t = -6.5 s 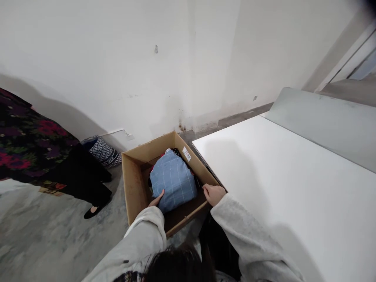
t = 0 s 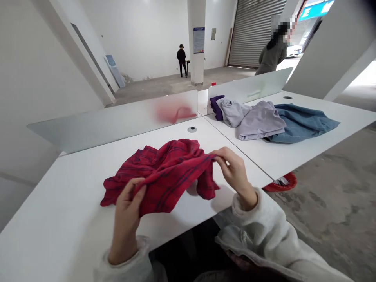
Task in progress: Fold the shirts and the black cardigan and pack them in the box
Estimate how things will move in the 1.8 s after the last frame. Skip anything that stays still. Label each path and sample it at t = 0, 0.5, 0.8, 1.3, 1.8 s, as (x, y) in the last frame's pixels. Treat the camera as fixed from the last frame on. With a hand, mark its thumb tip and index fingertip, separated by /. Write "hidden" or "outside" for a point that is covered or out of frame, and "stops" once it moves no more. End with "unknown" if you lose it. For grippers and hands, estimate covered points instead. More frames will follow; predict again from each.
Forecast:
red plaid shirt: (164, 174) (154, 185) (158, 186) (159, 188) (164, 190)
left hand: (146, 185)/(146, 183) (121, 192)/(120, 185) (153, 188)/(155, 181) (153, 199)/(154, 188) (165, 191)/(170, 186)
right hand: (215, 157)/(209, 157) (195, 153)/(187, 152) (194, 166)/(187, 166) (193, 169)/(184, 162) (194, 177)/(185, 170)

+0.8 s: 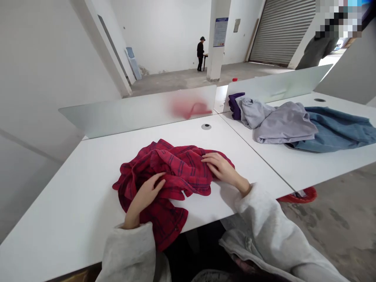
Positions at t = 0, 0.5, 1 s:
red plaid shirt: (170, 179) (172, 181) (178, 184)
left hand: (164, 180)/(166, 173) (164, 191)/(164, 180) (177, 185)/(182, 181)
right hand: (208, 164)/(201, 162) (207, 167)/(198, 158) (209, 176)/(201, 167)

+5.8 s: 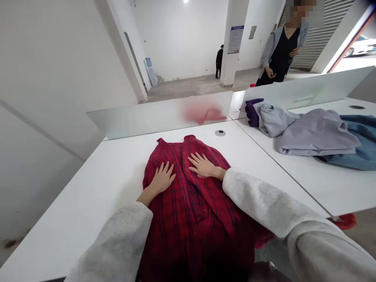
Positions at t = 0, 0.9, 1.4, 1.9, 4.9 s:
red plaid shirt: (191, 196) (186, 185) (186, 184) (187, 182) (188, 185)
left hand: (174, 173)/(172, 164) (155, 172)/(149, 173) (162, 204)/(164, 205) (166, 227)/(170, 217) (137, 254)/(136, 234)
right hand: (189, 168)/(188, 157) (187, 147)/(187, 140) (188, 147)/(187, 141) (190, 146)/(186, 142) (271, 228)/(288, 244)

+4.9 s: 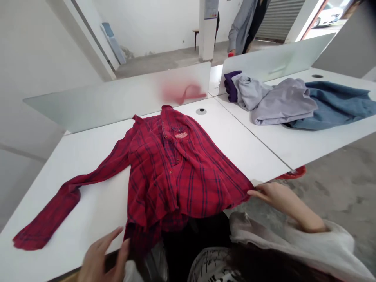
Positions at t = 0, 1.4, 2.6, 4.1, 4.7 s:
red plaid shirt: (173, 168) (170, 171) (181, 173) (178, 176) (174, 167)
left hand: (126, 243)/(120, 226) (121, 226)/(123, 219) (143, 226)/(155, 206) (158, 153)/(160, 152) (166, 141)/(161, 135)
right hand: (247, 190)/(260, 198) (234, 177)/(237, 173) (215, 213)/(201, 210) unknown

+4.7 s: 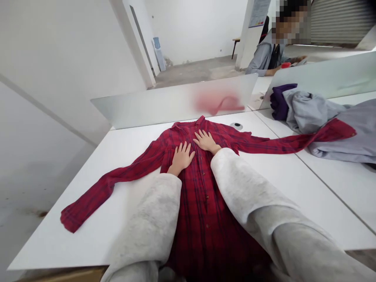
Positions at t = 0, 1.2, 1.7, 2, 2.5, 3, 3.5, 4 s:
left hand: (194, 152)/(190, 143) (206, 165)/(200, 172) (196, 160)/(191, 169) (197, 163)/(195, 168) (200, 167)/(198, 167) (201, 165)/(196, 171) (196, 160)/(198, 160) (196, 161)/(197, 160)
right hand: (194, 139)/(195, 132) (196, 114)/(194, 115) (193, 123)/(190, 119) (179, 128)/(183, 127) (186, 123)/(187, 127) stops

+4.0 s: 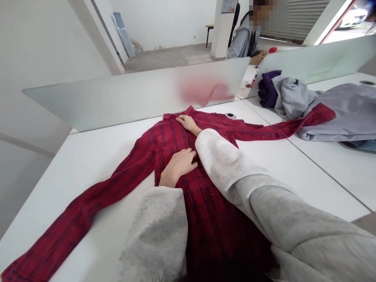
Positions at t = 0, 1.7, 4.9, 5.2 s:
red plaid shirt: (200, 180) (200, 181) (205, 193) (219, 196)
left hand: (196, 162)/(195, 160) (202, 167)/(206, 166) unknown
right hand: (176, 118)/(177, 123) (179, 118)/(178, 119) (309, 220)/(304, 219) (320, 243)/(325, 255)

